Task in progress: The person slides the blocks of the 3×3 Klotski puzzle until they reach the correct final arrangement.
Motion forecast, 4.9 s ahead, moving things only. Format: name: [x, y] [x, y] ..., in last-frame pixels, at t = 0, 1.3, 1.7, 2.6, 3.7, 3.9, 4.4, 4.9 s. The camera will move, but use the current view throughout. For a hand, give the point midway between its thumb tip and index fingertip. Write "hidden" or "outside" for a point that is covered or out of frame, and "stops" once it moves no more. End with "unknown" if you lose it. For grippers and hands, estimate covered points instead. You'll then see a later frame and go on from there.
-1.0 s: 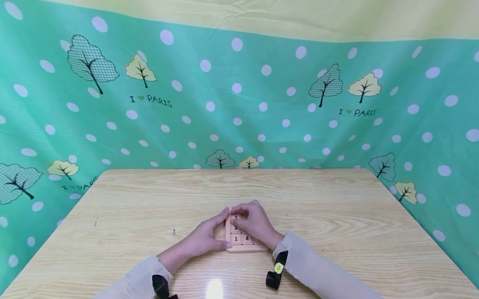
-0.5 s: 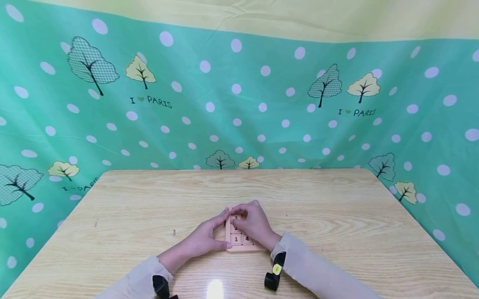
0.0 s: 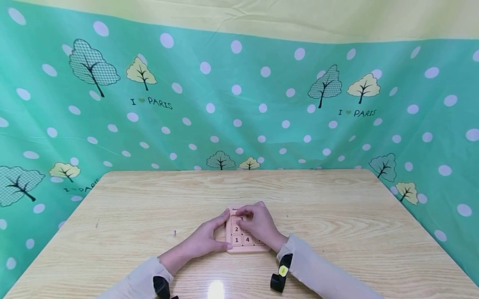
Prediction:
wooden number 2 tile: [237, 229] [236, 229] [236, 229] [236, 219] stops
right hand: [233, 221] [235, 229] [235, 230] [234, 220] [236, 238] [236, 242] [236, 240] [235, 233]

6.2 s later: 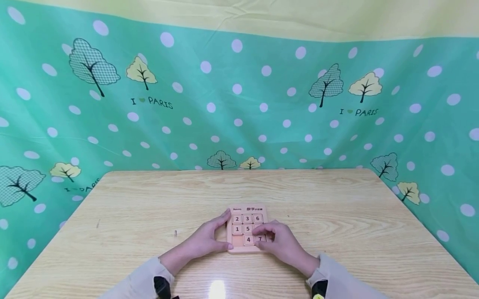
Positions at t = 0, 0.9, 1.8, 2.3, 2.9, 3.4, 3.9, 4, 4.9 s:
wooden number 4 tile: [249, 239] [242, 239] [237, 240] stops
wooden number 7 tile: [260, 239] [260, 239] [260, 239] [260, 239] [260, 239] [257, 239] [251, 240] stops
right hand: [251, 241] [244, 242] [248, 240] [259, 240] [261, 241] [259, 241] [252, 242] [250, 242] [259, 232]

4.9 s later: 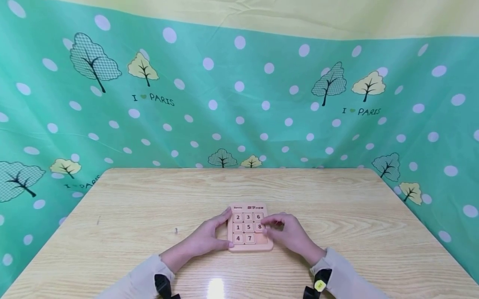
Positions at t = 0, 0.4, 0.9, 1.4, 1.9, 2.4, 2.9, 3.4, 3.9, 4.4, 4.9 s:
wooden number 8 tile: [260, 227] [259, 226] [260, 233] [261, 238] stops
wooden number 6 tile: [258, 217] [258, 217] [258, 217] [258, 217] [258, 217] [259, 217] [258, 217] [259, 223] [260, 227] stops
right hand: [260, 231] [261, 228] [262, 232] [263, 238] [261, 225] [260, 218] [258, 218] [259, 224] [260, 228] [250, 219] [243, 217]

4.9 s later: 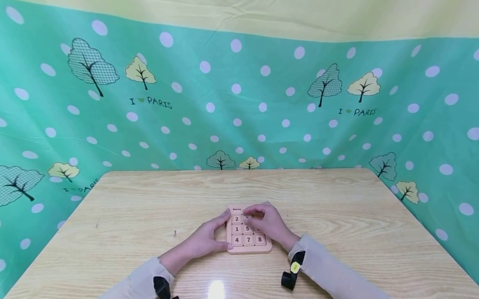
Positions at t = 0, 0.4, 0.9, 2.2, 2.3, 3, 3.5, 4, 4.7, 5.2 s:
wooden number 3 tile: [247, 218] [247, 218] [247, 219] [255, 219] [257, 219] [257, 218] hidden hidden hidden hidden
right hand: [241, 218] [239, 219] [238, 219] [247, 219] [248, 219] [240, 218] [232, 219] [230, 219] [229, 220] [236, 220]

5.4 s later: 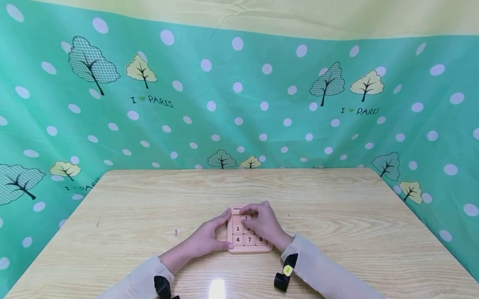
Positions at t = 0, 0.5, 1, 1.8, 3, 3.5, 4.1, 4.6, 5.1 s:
wooden number 1 tile: [238, 228] [238, 228] [238, 228] [237, 228] [238, 218] stops
wooden number 4 tile: [238, 240] [238, 240] [238, 240] [238, 240] [238, 240] [238, 240] [238, 239] [237, 237] [237, 229]
right hand: [238, 219] [240, 220] [238, 225] [237, 229] [236, 220] [238, 230] [237, 242] [237, 239] [237, 231]

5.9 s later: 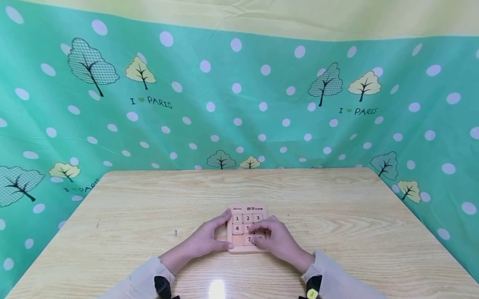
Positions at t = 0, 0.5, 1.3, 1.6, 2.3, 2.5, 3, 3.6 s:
wooden number 7 tile: [249, 239] [249, 239] [246, 239] [242, 239] stops
right hand: [246, 239] [251, 239] [248, 241] [243, 242] [240, 242] [244, 241] [258, 240] [262, 240]

